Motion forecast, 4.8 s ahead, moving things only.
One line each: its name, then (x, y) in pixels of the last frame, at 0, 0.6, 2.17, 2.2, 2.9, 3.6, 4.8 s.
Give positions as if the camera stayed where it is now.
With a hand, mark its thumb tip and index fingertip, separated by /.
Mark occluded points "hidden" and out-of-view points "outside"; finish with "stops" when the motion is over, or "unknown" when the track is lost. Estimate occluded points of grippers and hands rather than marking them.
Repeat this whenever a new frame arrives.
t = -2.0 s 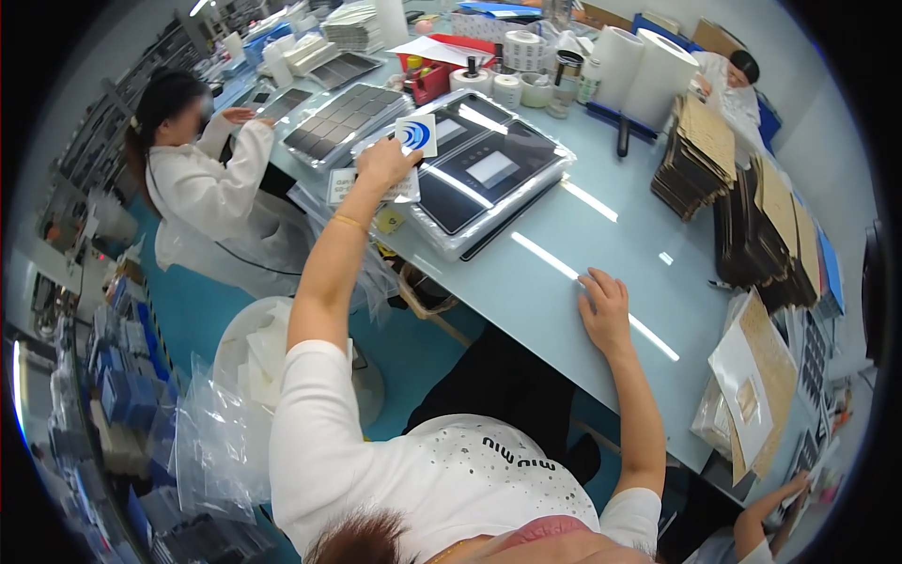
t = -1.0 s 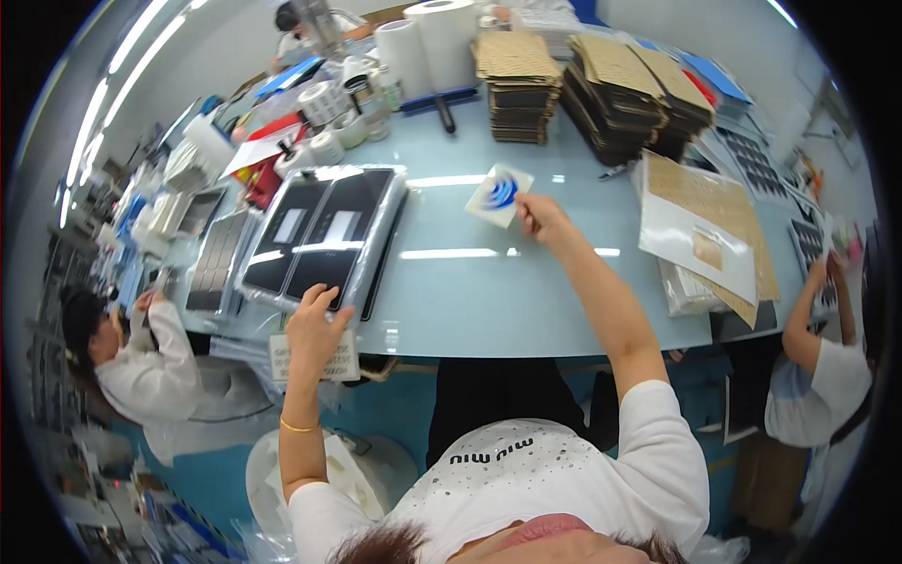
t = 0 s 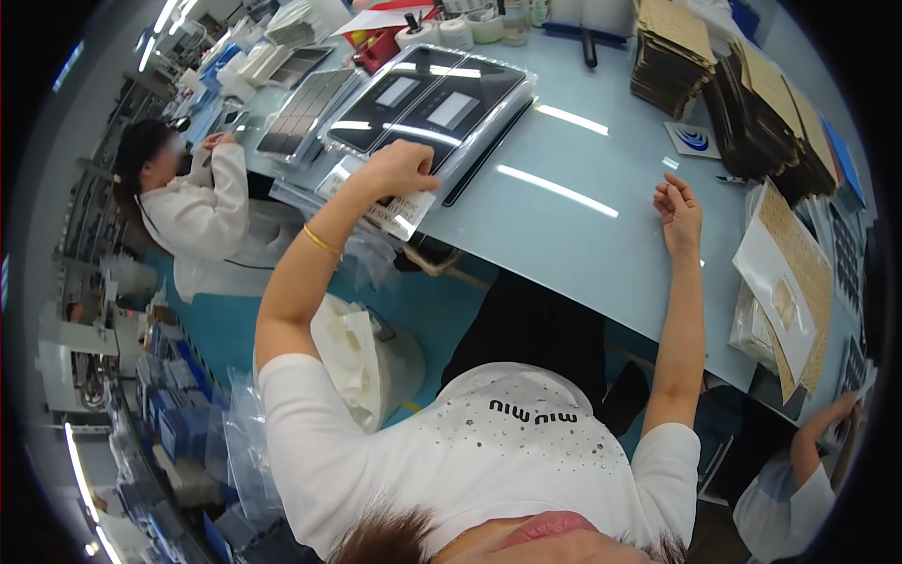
white scraper card with printed text: (375, 197) (386, 188) (385, 185) (385, 185) (402, 180) (403, 175) (411, 182)
left hand: (435, 183)/(420, 175) (429, 176)/(426, 175) (427, 180)/(425, 182) (425, 180)/(424, 182) (449, 165)/(437, 163) (447, 163)/(444, 165) (455, 158)/(444, 155)
right hand: (671, 186)/(664, 176) (672, 186)/(664, 176) (456, 154)/(458, 173) (456, 154)/(458, 173) (456, 155)/(457, 173) (454, 160)/(456, 173) (457, 166)/(458, 175)

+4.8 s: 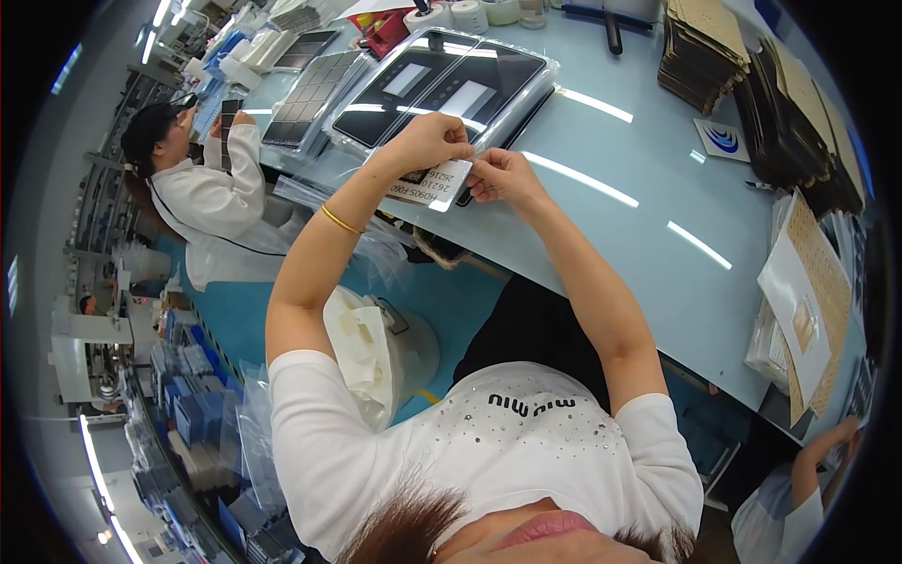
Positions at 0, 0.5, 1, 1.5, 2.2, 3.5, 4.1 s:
white scraper card with printed text: (421, 179) (410, 178) (393, 232) (396, 224) (399, 225) (337, 121) (164, 76)
black panel with display window: (402, 85) (402, 85) (402, 85) (402, 85) (402, 85) (380, 36) outside
black panel with display window: (469, 102) (469, 102) (469, 102) (469, 102) (469, 102) (402, 14) outside
clear protective film: hidden hidden hidden hidden hidden (379, 30) outside
left hand: (468, 153)/(457, 150) (449, 150)/(448, 151) (431, 197)/(433, 180) (430, 184)/(435, 177) (438, 191)/(434, 186) (302, 53)/(305, 57) (116, 60)/(133, 56)
right hand: (471, 162)/(471, 171) (465, 169)/(463, 166) (457, 212)/(438, 191) (464, 201)/(450, 181) (448, 190)/(448, 187) (445, 172)/(445, 157) (446, 141)/(447, 108)

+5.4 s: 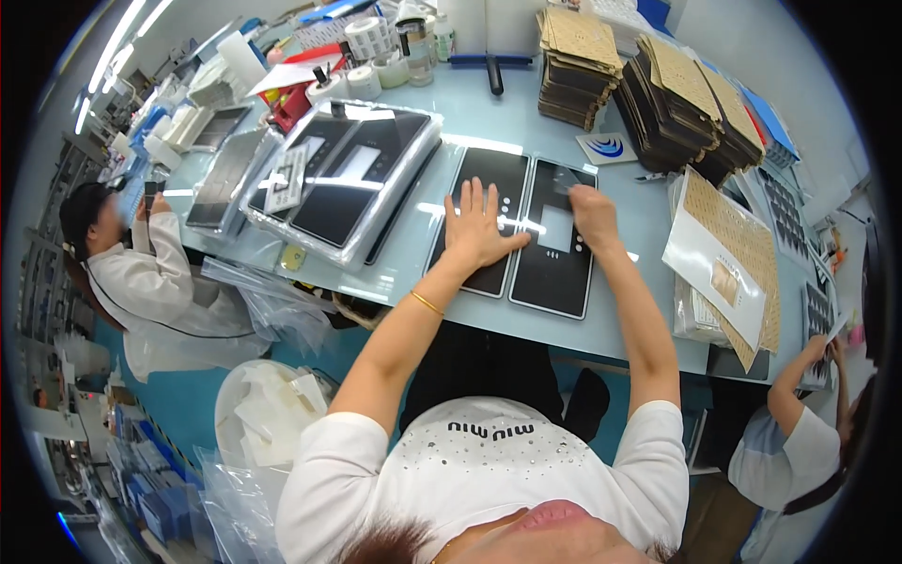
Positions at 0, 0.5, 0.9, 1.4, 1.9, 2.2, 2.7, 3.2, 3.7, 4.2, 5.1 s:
clear protective film: (521, 223) (512, 228) (501, 297) (484, 330) (474, 332) (430, 360) (181, 401) hidden hidden hidden hidden
tan adhesive sheet with green print: (726, 226) (726, 226) (726, 226) (726, 226) (726, 226) (726, 226) (726, 226) (726, 226) (726, 226) (726, 226) (708, 235)
white backing sheet with window cutouts: (715, 272) (715, 272) (715, 272) (715, 272) (715, 272) (715, 272) (715, 272) (715, 272) (715, 272) (726, 283) (699, 303)
left hand: (524, 243)/(488, 188) (527, 264)/(484, 208) (527, 284)/(479, 231) (507, 346)/(495, 291) (443, 350)/(462, 353) (375, 402)/(389, 410) (196, 407)/(180, 391) (318, 267)/(278, 260) (506, 314)/(495, 261) (603, 285)/(609, 252) (653, 247)/(652, 245)
right hand: (576, 198)/(573, 198) (536, 280)/(535, 271) (520, 356)/(511, 346) (521, 400)/(510, 394) (478, 210)/(472, 172) (471, 226)/(456, 193) (473, 220)/(463, 191) (531, 295)/(543, 260) (527, 304)/(541, 264) (691, 276)/(697, 257) (664, 246)/(668, 247)

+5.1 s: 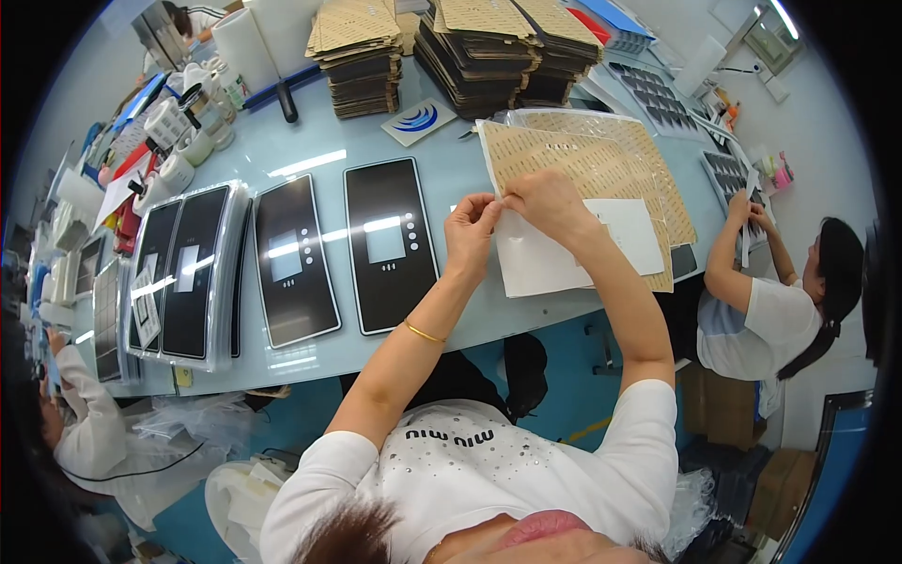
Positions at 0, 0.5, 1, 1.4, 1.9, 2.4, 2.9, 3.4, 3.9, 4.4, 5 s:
white scraper card with printed text: (145, 306) (145, 306) (145, 306) (145, 306) (145, 306) (145, 306) (145, 306) (145, 306) (145, 306) (153, 290) (340, 356)
tan adhesive sheet with green print: (564, 159) (563, 167) (562, 167) (600, 153) (805, 227) (657, 207) (333, 264) (345, 170) (383, 173) (428, 163) (416, 212)
white backing sheet with window cutouts: (578, 237) (572, 242) (573, 242) (540, 225) (569, 182) stops
left hand: (499, 203)/(497, 200) (493, 203)/(492, 197) (489, 200)/(492, 195) (461, 197)/(462, 193) (483, 189)/(475, 182) (566, 276)/(554, 238) (251, 303)/(227, 290) (305, 290)/(277, 248) (221, 271)/(198, 255) (154, 296)/(132, 300) (330, 365)/(327, 341)
right hand: (509, 197)/(516, 196) (512, 192)/(517, 192) (505, 192)/(511, 192) (658, 155)/(652, 158) (814, 242)/(810, 234) (715, 285)/(704, 246) (378, 217)/(375, 199) (395, 193)/(397, 140) (407, 199)/(439, 137) (426, 203)/(460, 149) (443, 240)/(451, 182)

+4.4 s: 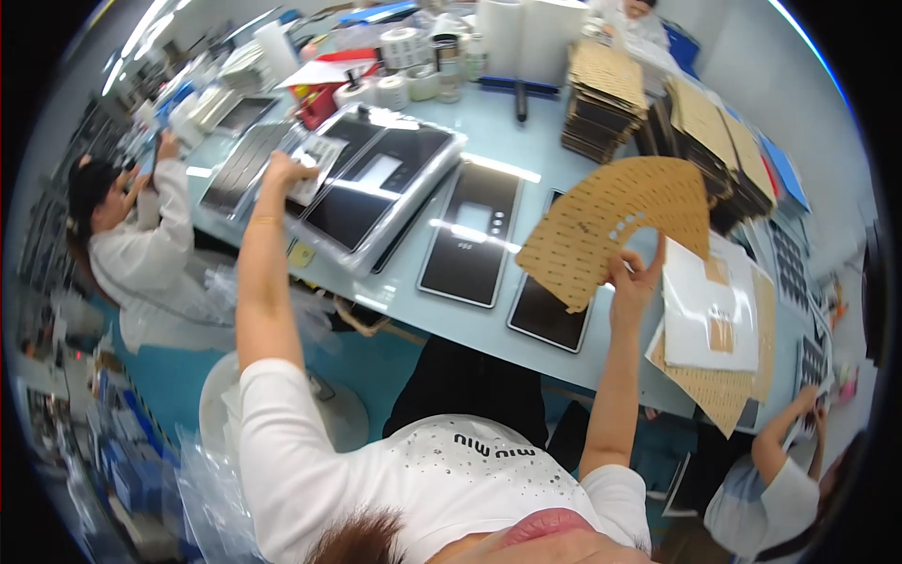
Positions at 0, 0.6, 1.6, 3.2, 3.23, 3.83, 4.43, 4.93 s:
white scraper card with printed text: (313, 168) (481, 329) (509, 363) stops
tan adhesive sheet with green print: (620, 226) (586, 259) (570, 266) (568, 268) (568, 268) (567, 266) (564, 265) (559, 265)
left hand: (311, 173)/(285, 162) (464, 331)/(473, 311) (499, 363)/(495, 357) stops
right hand: (613, 256)/(655, 231) (603, 292)/(632, 251) (597, 292)/(625, 254) (596, 292)/(623, 256) (596, 292)/(624, 255) (597, 292)/(621, 254) (596, 290)/(619, 252) (596, 289)/(612, 248)

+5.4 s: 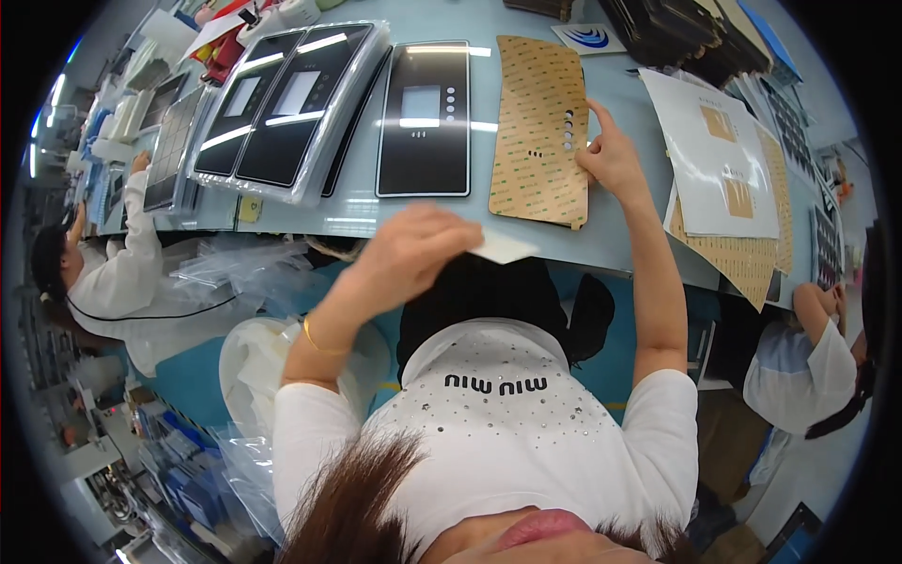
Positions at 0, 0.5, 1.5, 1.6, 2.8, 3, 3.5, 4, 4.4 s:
white scraper card with printed text: (490, 245) (486, 242) (477, 236) (498, 231) (503, 95) (508, 87) (562, 87) (543, 79) (516, 188)
left hand: (459, 244)/(473, 233) (501, 183)/(512, 185) (474, 254)/(495, 246) (504, 249)/(514, 240) (494, 104)/(505, 104) (487, 91)/(509, 91) (545, 91)/(563, 95) (547, 95)/(552, 90) (523, 204)/(529, 198)
right hand: (585, 156)/(587, 104) (581, 155)/(584, 103) (587, 132)/(582, 98) (589, 132)/(583, 100) (588, 113)/(588, 109) (587, 114)/(590, 111) (598, 108)/(605, 88) (610, 102)/(617, 83) (590, 100)/(590, 87)

